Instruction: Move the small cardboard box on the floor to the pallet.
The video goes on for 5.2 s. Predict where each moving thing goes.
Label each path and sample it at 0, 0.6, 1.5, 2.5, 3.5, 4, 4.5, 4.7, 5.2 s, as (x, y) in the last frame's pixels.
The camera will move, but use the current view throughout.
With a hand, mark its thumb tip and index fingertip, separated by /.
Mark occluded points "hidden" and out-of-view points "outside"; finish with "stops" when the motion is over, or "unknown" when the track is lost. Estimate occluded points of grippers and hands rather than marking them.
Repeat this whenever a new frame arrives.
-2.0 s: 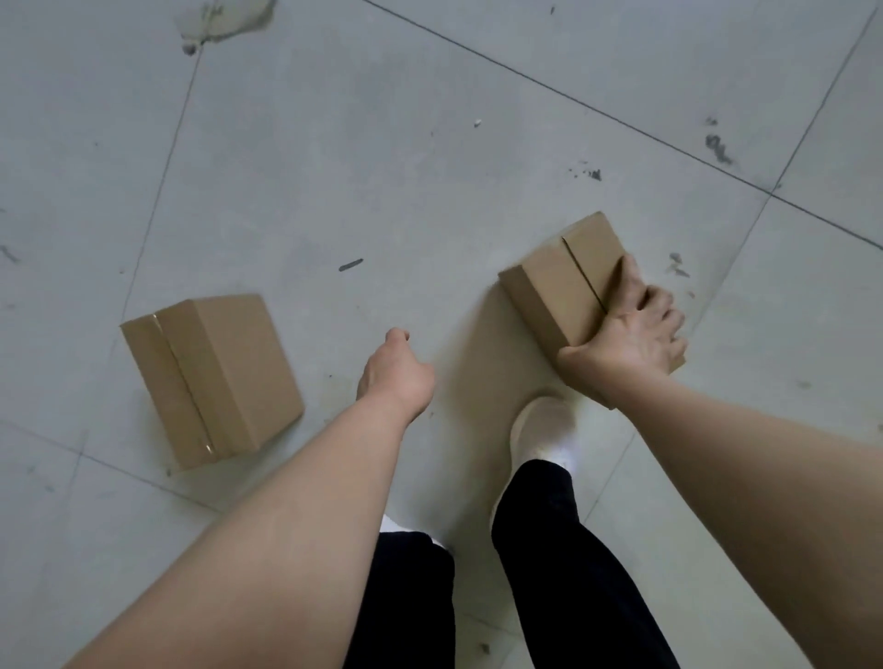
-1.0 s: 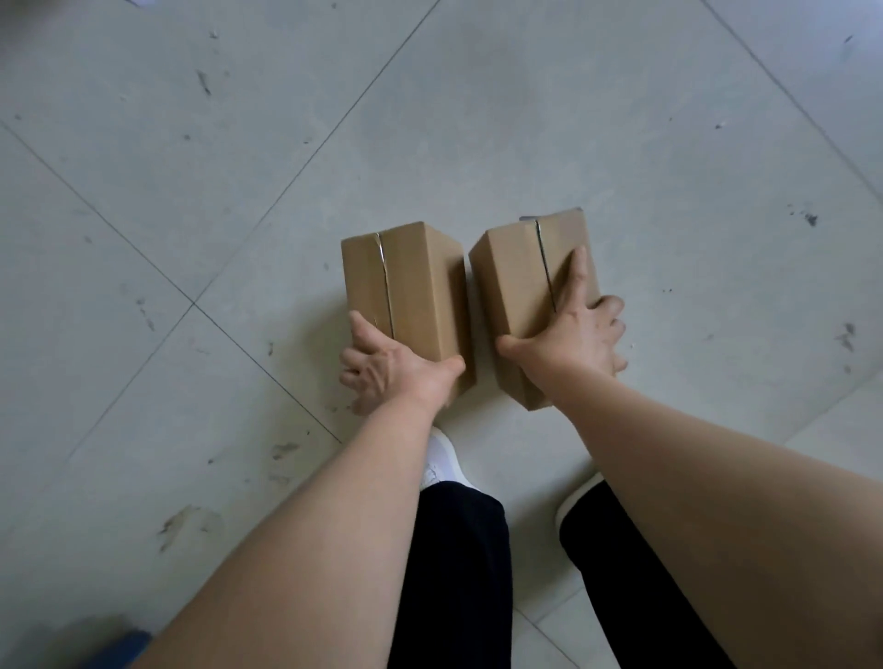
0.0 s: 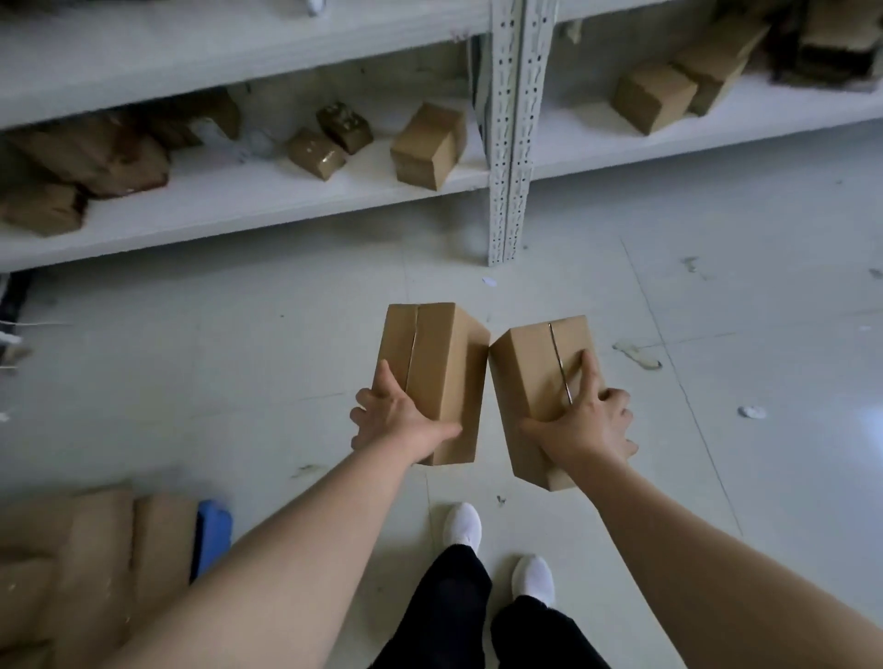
small taped cardboard box: (548, 393) (214, 418) outside outside outside outside stops
small taped cardboard box: (432, 375) (72, 533) outside outside outside outside stops
left hand: (460, 424)/(377, 359) (126, 568)/outside outside outside outside outside outside outside outside
right hand: (520, 414)/(589, 351) (166, 490)/(190, 341) outside outside outside outside outside outside outside

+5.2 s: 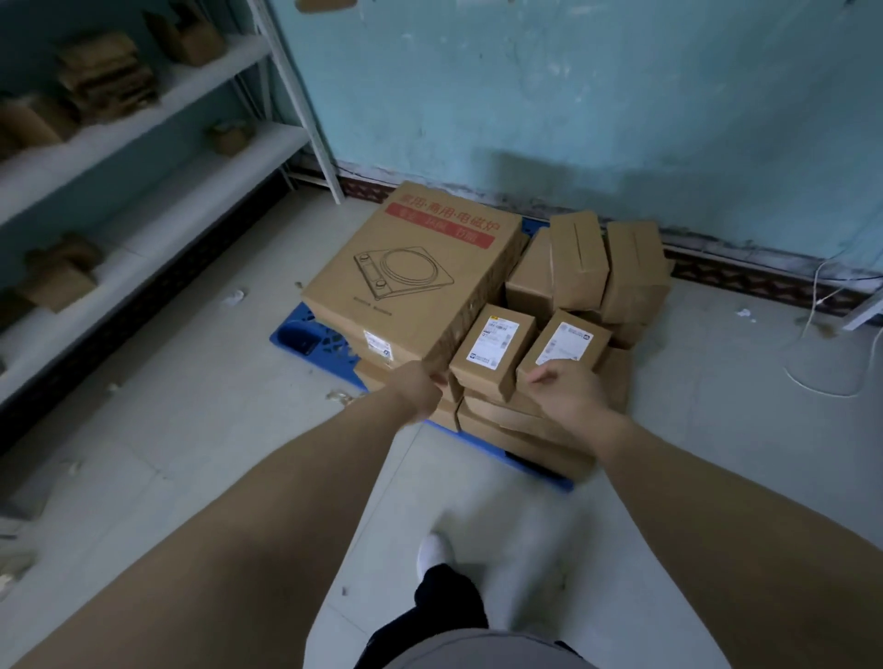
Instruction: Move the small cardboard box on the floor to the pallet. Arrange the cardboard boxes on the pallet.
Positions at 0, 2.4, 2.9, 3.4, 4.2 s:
large induction cooker box: (411, 269) (411, 269) (411, 269) (411, 269) (422, 299)
left hand: (420, 386)/(442, 385) (220, 284)/(232, 290) (226, 329)/(239, 332) (289, 342)/(298, 342) (343, 324)/(335, 305)
right hand: (531, 377)/(524, 380) (261, 334)/(262, 330) (269, 385)/(271, 377) (335, 383)/(336, 374) (388, 356)/(409, 364)

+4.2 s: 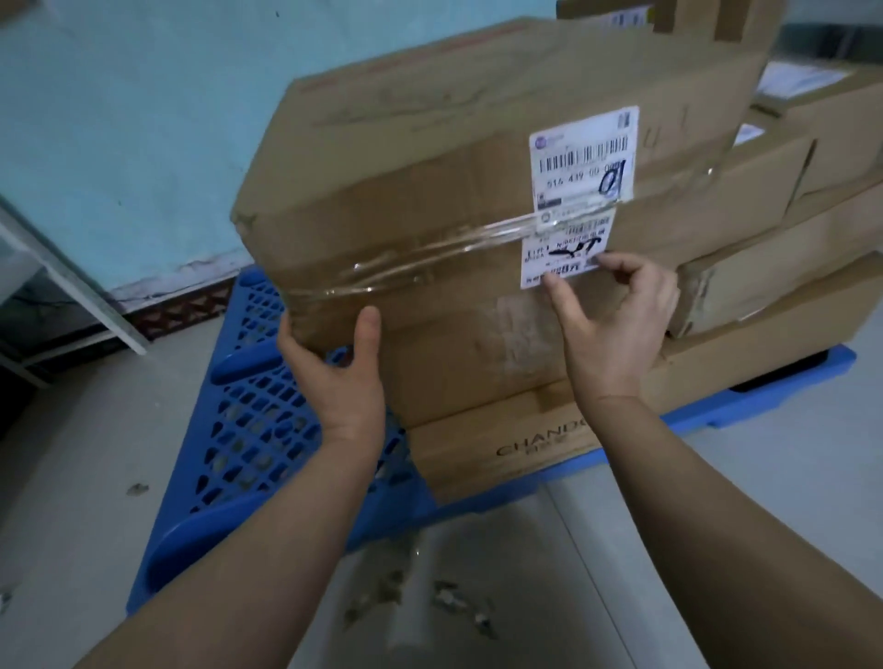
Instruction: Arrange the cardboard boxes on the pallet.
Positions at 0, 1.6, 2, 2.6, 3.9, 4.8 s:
wide plain cardboard box: (504, 352) (516, 357) (526, 357) (337, 256) stops
left hand: (367, 306)/(303, 302) (421, 362)/(386, 344) (440, 393)/(388, 377) (300, 444)/(302, 419) outside (82, 42)/(55, 9)
right hand: (550, 271)/(598, 264) (637, 257)/(682, 268) (640, 309)/(675, 324) (388, 476)/(401, 479) outside (141, 18)/(156, 32)

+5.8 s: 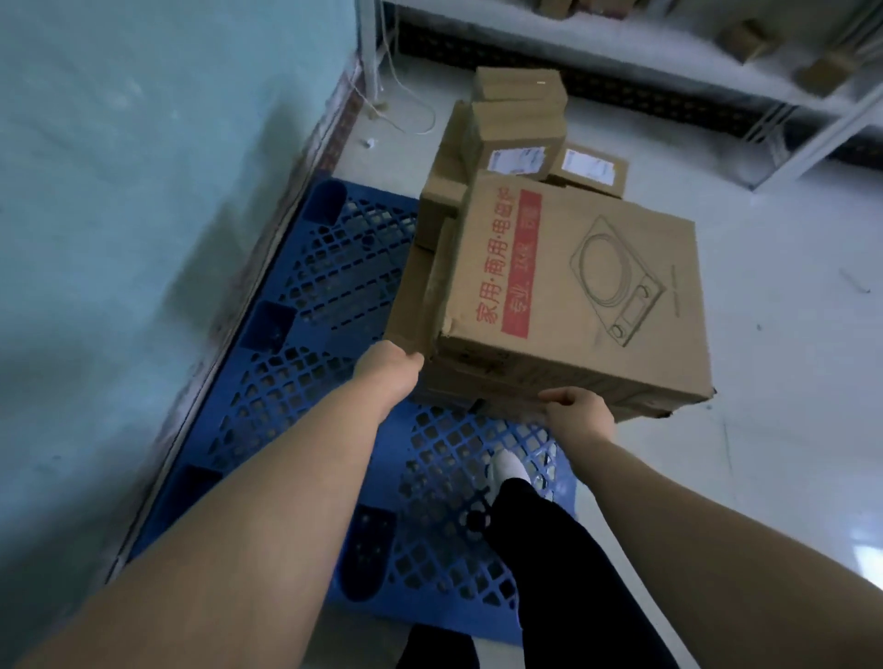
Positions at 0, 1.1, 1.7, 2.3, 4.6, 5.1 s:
large induction cooker box: (577, 290) (565, 280) (565, 275) (566, 287) stops
left hand: (414, 350)/(416, 370) (477, 307)/(432, 299) (482, 302)/(429, 294) (663, 374)/(663, 376) (772, 76)/(762, 84) (730, 38)/(716, 49)
right hand: (556, 406)/(536, 396) (671, 368)/(697, 377) (670, 365)/(707, 378) (813, 506)/(806, 492) (799, 7)/(792, 9) outside/(700, 3)

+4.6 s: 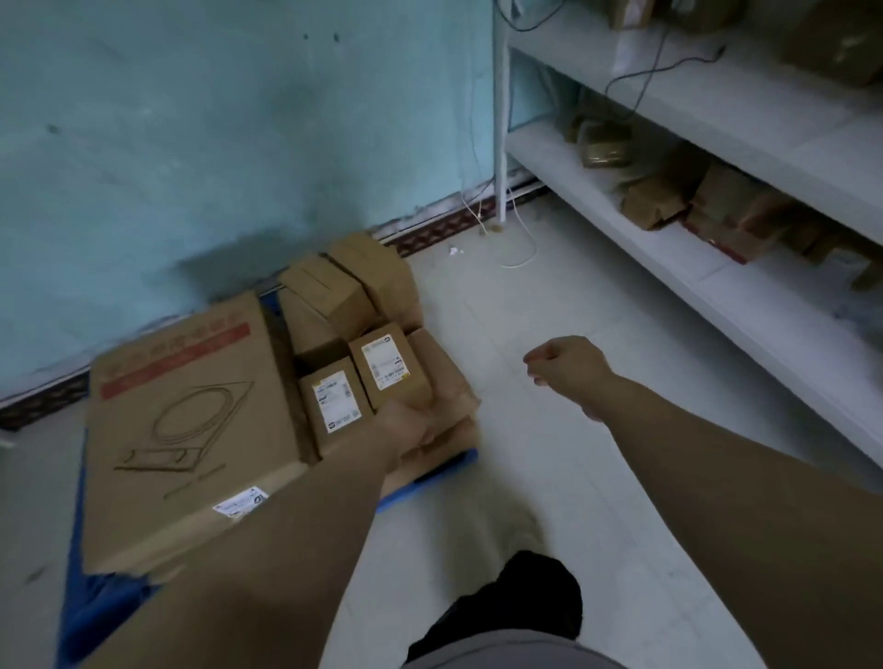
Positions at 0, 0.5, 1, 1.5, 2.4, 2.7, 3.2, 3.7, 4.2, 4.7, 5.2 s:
left hand: (431, 416)/(432, 417) (473, 345)/(469, 346) (509, 379)/(513, 378) (483, 381)/(477, 402) (469, 387)/(438, 430) (466, 397)/(433, 435) (462, 401)/(441, 437) (465, 413)/(439, 446) (470, 379)/(463, 386) (451, 254)/(445, 264) (422, 250)/(427, 257)
right hand: (529, 367)/(521, 364) (531, 288)/(524, 291) (491, 303)/(497, 310) (454, 331)/(449, 335) (423, 347)/(415, 333) (428, 355)/(419, 337) (434, 363)/(422, 346) (437, 364)/(425, 345) (457, 340)/(457, 345) (449, 234)/(444, 241) (392, 231)/(389, 237)

